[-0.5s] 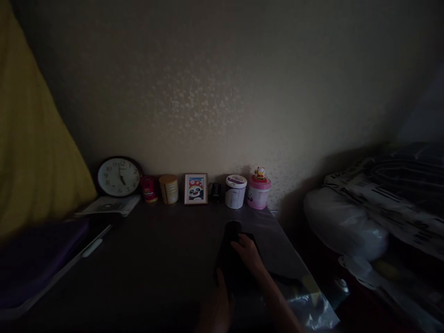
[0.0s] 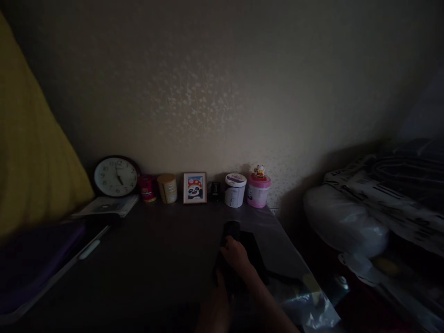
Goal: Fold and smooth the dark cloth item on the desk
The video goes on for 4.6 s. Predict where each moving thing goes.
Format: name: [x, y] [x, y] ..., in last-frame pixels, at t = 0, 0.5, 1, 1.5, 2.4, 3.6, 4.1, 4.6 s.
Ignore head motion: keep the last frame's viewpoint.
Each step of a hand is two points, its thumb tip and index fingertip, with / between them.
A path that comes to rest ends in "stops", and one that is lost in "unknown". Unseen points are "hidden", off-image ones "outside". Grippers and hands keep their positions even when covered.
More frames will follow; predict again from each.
right hand: [224, 248]/[224, 243] [220, 250]/[219, 254] [226, 258]/[219, 257] [230, 222]/[227, 223] [251, 259]/[251, 251] [221, 252]/[218, 258] [219, 257]/[217, 261] [230, 256]/[223, 255]

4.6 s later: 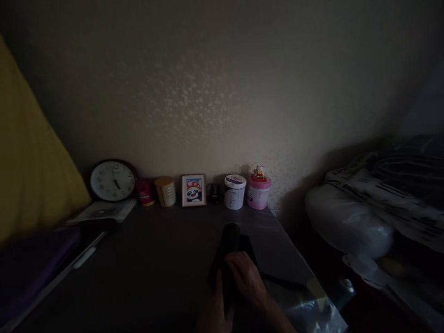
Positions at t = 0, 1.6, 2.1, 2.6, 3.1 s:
left hand: [225, 303]/[219, 271] [227, 301]/[216, 272] [225, 300]/[215, 272] [223, 299]/[214, 272] [222, 299]/[208, 270]
right hand: [230, 262]/[223, 261] [244, 251]/[242, 241] [230, 249]/[230, 239] [225, 248]/[226, 242] [221, 262]/[218, 253]

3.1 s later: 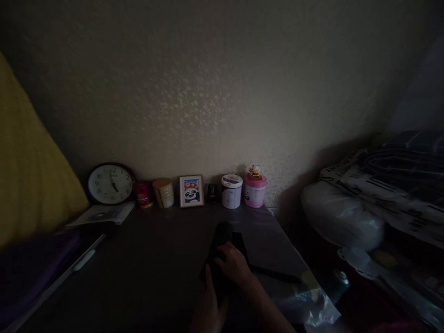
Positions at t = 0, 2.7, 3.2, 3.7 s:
black folding umbrella: [224, 262] [233, 268] stops
left hand: [220, 293]/[206, 267] [226, 311]/[222, 296] unknown

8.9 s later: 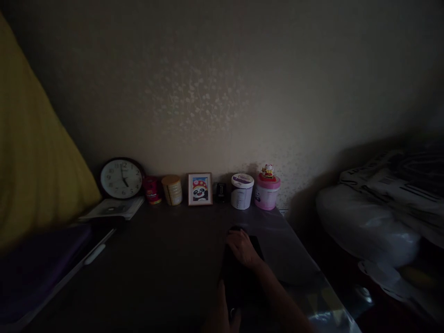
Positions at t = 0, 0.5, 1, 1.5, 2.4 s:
right hand: [230, 244]/[223, 245] [264, 236]/[258, 238] [264, 250]/[256, 244] [253, 251]/[244, 243] [253, 255]/[246, 252]

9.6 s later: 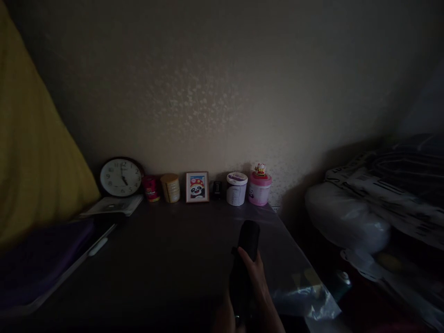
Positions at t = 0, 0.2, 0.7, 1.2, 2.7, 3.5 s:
black folding umbrella: [244, 266] [244, 265] [238, 258] [237, 257] [232, 260] [234, 260]
right hand: [242, 248]/[245, 245] [241, 247]/[246, 246] [237, 247]/[244, 238] [243, 254]/[243, 259] [247, 241]/[243, 241] [233, 254]/[222, 245]

